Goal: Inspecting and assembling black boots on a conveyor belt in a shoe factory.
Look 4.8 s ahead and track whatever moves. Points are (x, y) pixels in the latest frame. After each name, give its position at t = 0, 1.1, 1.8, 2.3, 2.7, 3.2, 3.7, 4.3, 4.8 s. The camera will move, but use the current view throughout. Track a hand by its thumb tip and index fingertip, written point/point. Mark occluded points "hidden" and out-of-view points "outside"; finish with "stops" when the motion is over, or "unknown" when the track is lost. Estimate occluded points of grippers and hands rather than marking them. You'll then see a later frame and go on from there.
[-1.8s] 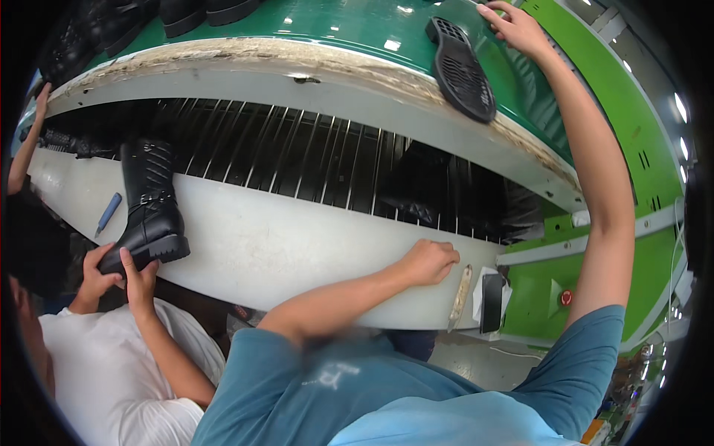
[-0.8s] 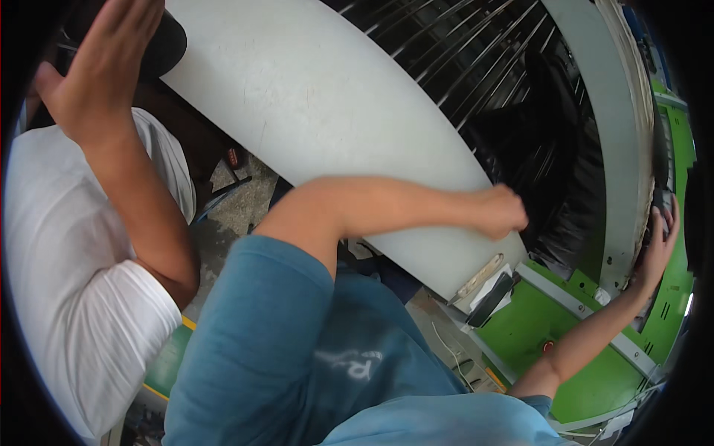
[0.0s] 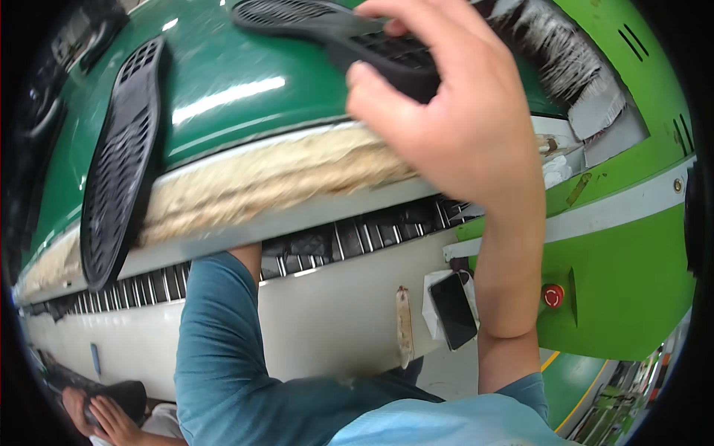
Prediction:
tall black buckled boot: hidden hidden hidden (203, 209) (161, 215) (274, 367) outside outside (363, 421)
black rubber sole: (346, 33) (338, 36) hidden hidden hidden (421, 77) (300, 318) (291, 345) (284, 368)
left hand: (222, 118)/(217, 107) (181, 125)/(168, 100) (172, 180)/(155, 144) (197, 235)/(178, 193) (184, 227)/(158, 202) (327, 404)/(312, 368) outside outside (168, 379)/(209, 326)
right hand: (382, 96)/(393, 29) (368, 76)/(381, 40) (355, 65)/(376, 29) unknown

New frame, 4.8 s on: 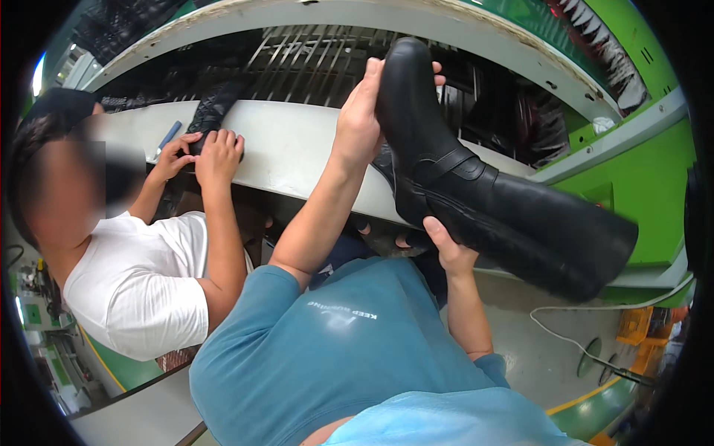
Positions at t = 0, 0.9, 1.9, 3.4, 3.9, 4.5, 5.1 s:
tall black buckled boot: (463, 195) (459, 236) (458, 239) (437, 240) stops
black rubber sole: (383, 159) (383, 159) (383, 159) (439, 131) (440, 136) (438, 142) (439, 143)
left hand: (368, 60)/(422, 55) (489, 152)/(484, 114) (437, 136)/(428, 103) (429, 127)/(450, 110) (456, 180)/(455, 118) (453, 183)/(455, 124) (453, 183)/(456, 126)
right hand: (428, 217)/(444, 196) (431, 243)/(471, 221) (489, 197)/(446, 185) (458, 229)/(421, 207) (458, 228)/(425, 201) (461, 226)/(429, 197) (463, 228)/(432, 198)

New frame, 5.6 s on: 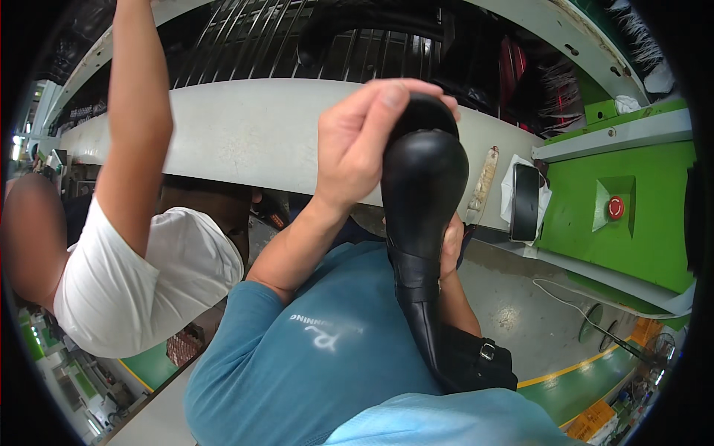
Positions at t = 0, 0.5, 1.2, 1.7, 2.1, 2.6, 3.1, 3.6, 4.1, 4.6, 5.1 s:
tall black buckled boot: (421, 254) (418, 260) (420, 262) (420, 263) (419, 262) (426, 269) (427, 271) (429, 276) (427, 279) (422, 256) (445, 270)
black rubber sole: (424, 114) (421, 119) (423, 125) (423, 124) (422, 125) (426, 131) (432, 131) (433, 133) (418, 136) (380, 135) (391, 175)
left hand: (398, 94)/(433, 87) (444, 194)/(443, 93) (444, 187)/(448, 104) (441, 185)/(447, 105) (438, 187)/(445, 107) (450, 190)/(458, 116) (455, 195)/(462, 117) (453, 197)/(463, 118) (442, 204)/(437, 125) (381, 208)/(351, 115) (353, 252)/(351, 168)
right hand: (453, 233)/(418, 190) (452, 226)/(412, 193) (457, 232)/(419, 186) (456, 230)/(418, 183) (454, 231)/(417, 184) (462, 233)/(424, 189) (457, 229)/(425, 192) (470, 235)/(428, 184) (454, 235)/(413, 187) (426, 212)/(447, 185) (475, 218)/(483, 190)

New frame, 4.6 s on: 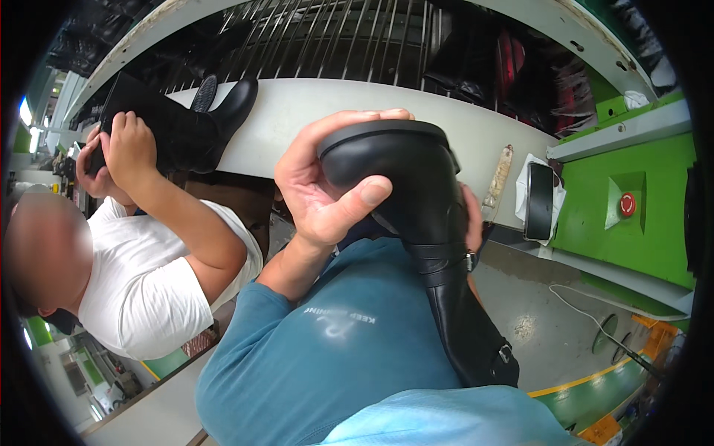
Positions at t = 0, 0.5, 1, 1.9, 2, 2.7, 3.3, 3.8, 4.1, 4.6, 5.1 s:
tall black buckled boot: (435, 245) (456, 258) (455, 255) (459, 257) (461, 258) (435, 175) (414, 157) (408, 160) (407, 159) (412, 167) (421, 145)
black rubber sole: (396, 127) (396, 169) (389, 171) (401, 174) (402, 173) (389, 250) (405, 210) (401, 210) (401, 204) (410, 204) (432, 190)
left hand: (395, 189)/(369, 106) (369, 236)/(369, 157) (364, 236)/(365, 168) (377, 227)/(379, 173) (378, 224)/(380, 172) (364, 260)/(366, 199) (394, 232)/(384, 177) (394, 225)/(388, 181) (386, 216)/(384, 183) (406, 208)/(394, 181) (397, 209)/(383, 182)
right hand: (442, 207)/(463, 182) (488, 212)/(495, 184) (478, 210)/(485, 178) (477, 213)/(465, 181) (478, 211)/(466, 179) (491, 186)/(482, 195) (410, 220)/(407, 195) (411, 214)/(410, 200) (401, 214)/(412, 186) (422, 198)/(429, 175) (448, 129)/(443, 136)

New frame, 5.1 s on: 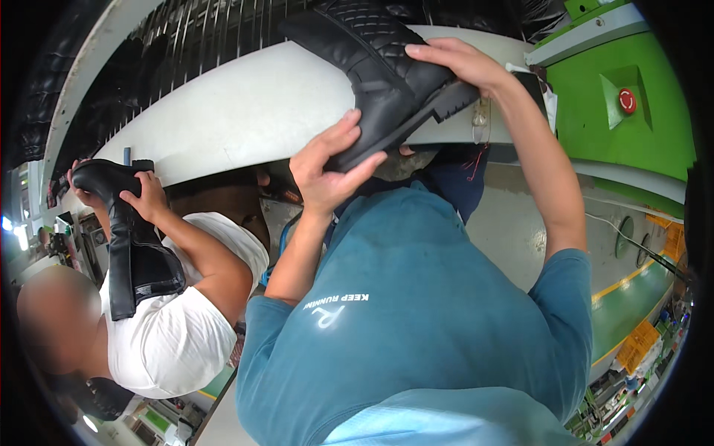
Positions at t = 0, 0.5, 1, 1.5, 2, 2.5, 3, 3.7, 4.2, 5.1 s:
tall black buckled boot: (385, 78) (361, 55) (365, 46) (375, 46) (397, 125) (405, 135) (401, 89) (392, 56) (391, 50) (413, 66)
black rubber sole: (413, 123) (466, 69) (461, 32) (475, 33) (500, 108) (503, 129) (505, 79) (486, 42) (481, 33) (488, 41)
left hand: (380, 155)/(356, 131) (388, 78)/outside (397, 89)/(363, 11) (412, 93)/(382, 11) (415, 166)/(380, 92) (415, 178)/(386, 108) (431, 137)/(401, 48) (435, 98)/(399, 14) (431, 89)/(395, 10) (439, 111)/(409, 28)
right hand: (410, 53)/(407, 64) (422, 35)/outside (502, 1)/outside (487, 19)/outside (544, 127)/(493, 76) (535, 161)/(497, 101) (524, 71)/(485, 38) (496, 21)/(471, 5) (488, 9)/outside (496, 30)/(482, 11)

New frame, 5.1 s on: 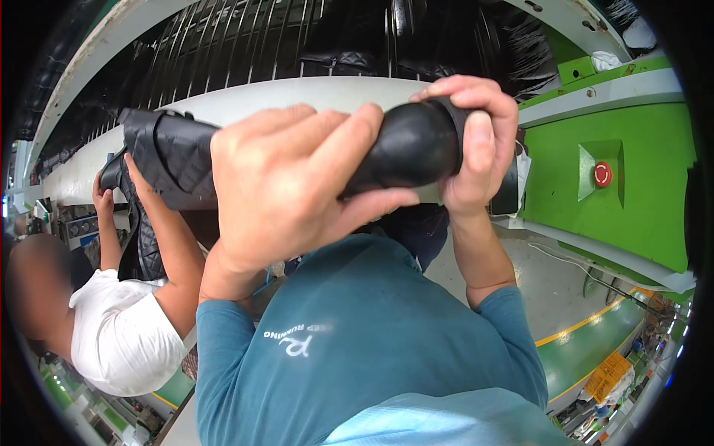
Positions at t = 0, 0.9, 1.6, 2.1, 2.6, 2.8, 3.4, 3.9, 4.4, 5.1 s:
tall black buckled boot: (374, 154) (371, 156) (395, 171) (395, 198) (391, 181) (375, 161) (313, 117) (326, 101) (320, 166) (341, 164)
black rubber sole: (457, 128) (450, 134) (470, 159) (469, 195) (467, 165) (451, 140) (405, 117) (409, 121) (392, 138) (355, 197)
left hand: (393, 198)/(375, 117) (385, 200)/(364, 120) (393, 209)/(380, 139) (389, 233)/(376, 170) (391, 221)/(376, 151) (386, 199)/(363, 128) (362, 70)/(314, 46) (358, 108)/(325, 47) (306, 178)/(322, 148) (346, 214)/(332, 188)
right hand: (467, 117)/(458, 93) (461, 126)/(452, 103) (490, 167)/(465, 122) (490, 237)/(463, 173) (478, 170)/(448, 132) (461, 125)/(432, 101) (413, 1)/(368, 14) (420, 29)/(393, 30) (344, 221)/(356, 164) (378, 198)/(379, 183)

